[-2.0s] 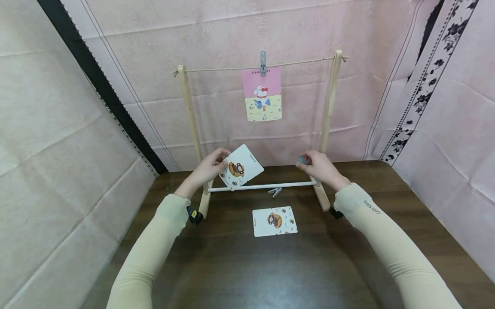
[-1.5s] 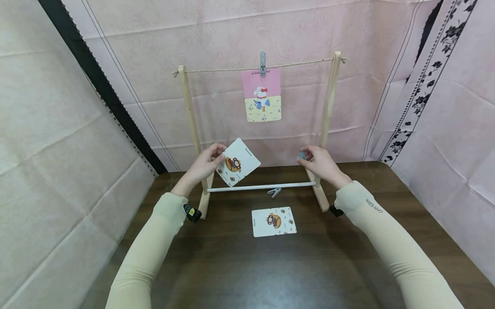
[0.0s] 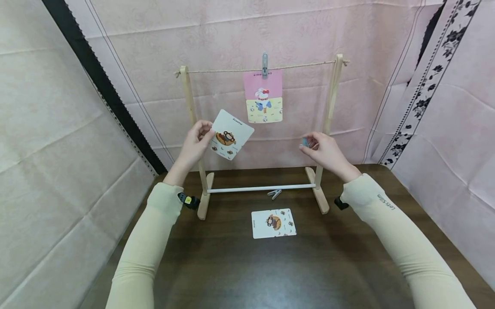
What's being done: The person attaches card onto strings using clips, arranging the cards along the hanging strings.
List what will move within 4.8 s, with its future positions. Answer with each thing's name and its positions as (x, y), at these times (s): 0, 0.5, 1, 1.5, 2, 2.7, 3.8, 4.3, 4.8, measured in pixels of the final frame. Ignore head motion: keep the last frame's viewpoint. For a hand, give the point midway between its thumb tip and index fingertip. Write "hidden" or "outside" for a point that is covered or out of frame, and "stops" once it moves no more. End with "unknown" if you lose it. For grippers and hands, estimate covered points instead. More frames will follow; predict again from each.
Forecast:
white monkey card: (230, 135) (227, 127) (223, 119) (215, 110) (212, 106) (212, 103) stops
blue clip: (305, 142) (306, 135) (305, 127) (306, 123) (307, 121) (307, 121) (308, 123) (309, 119) (310, 108)
left hand: (212, 129) (209, 123) (204, 116) (197, 110) (194, 107) (195, 105) stops
right hand: (300, 142) (301, 135) (301, 127) (301, 123) (302, 121) (302, 121) (304, 123) (304, 119) (307, 108)

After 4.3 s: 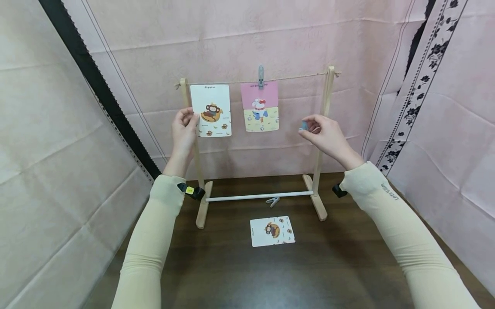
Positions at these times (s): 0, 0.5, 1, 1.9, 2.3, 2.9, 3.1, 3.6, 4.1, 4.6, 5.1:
blue clip: (304, 126) (305, 116) (310, 110) (312, 97) (309, 92) (309, 81) (312, 69) (311, 56) (312, 49) (308, 50) (293, 50)
right hand: (299, 126) (301, 116) (307, 107) (310, 91) (308, 87) (308, 74) (312, 63) (312, 49) (313, 41) (311, 42) (295, 41)

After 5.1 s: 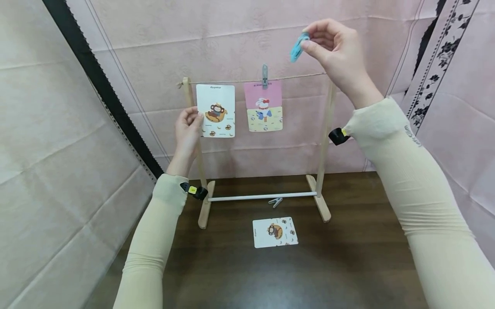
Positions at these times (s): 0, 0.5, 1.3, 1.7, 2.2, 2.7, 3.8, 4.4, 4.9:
blue clip: (299, 48) (275, 45) (249, 46) (248, 53) (242, 62) (241, 66) (225, 73) stops
right hand: (300, 39) (276, 36) (247, 37) (247, 44) (240, 53) (239, 56) (224, 65) stops

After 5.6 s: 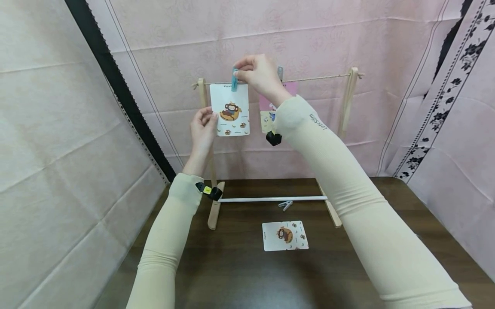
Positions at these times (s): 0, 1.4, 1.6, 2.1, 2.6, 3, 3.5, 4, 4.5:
left hand: (213, 111) (214, 112) (214, 112) (214, 112) (214, 113) (214, 116) (212, 127) (204, 136) (204, 149)
right hand: (233, 70) (229, 73) (228, 73) (228, 73) (234, 67) (254, 73) (289, 85) (321, 99) (362, 117)

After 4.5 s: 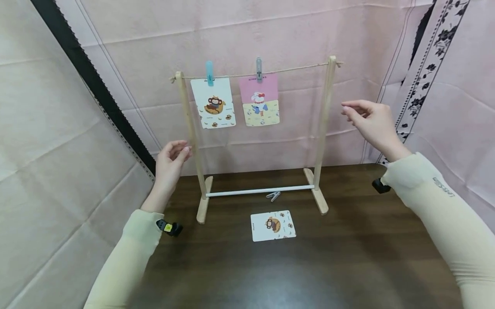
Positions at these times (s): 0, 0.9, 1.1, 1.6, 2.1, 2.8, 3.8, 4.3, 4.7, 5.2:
left hand: (186, 145) (192, 187) (193, 190) (195, 201) (200, 202) (222, 197) (254, 206) (256, 215) (256, 219) (256, 220)
right hand: (342, 106) (346, 151) (345, 158) (349, 177) (345, 184) (344, 187) (345, 187) (338, 189) (335, 191) (329, 194)

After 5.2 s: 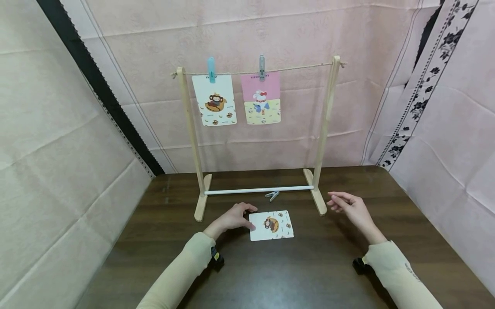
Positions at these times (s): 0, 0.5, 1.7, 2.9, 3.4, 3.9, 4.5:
white monkey card: (271, 225) (271, 225) (265, 230) stops
gray clip: (272, 196) (272, 196) (272, 196) (272, 196) (273, 198) (276, 200) (282, 199)
left hand: (255, 219) (255, 221) (249, 225) stops
right hand: (329, 195) (322, 196) (294, 191) (273, 199) (273, 202) stops

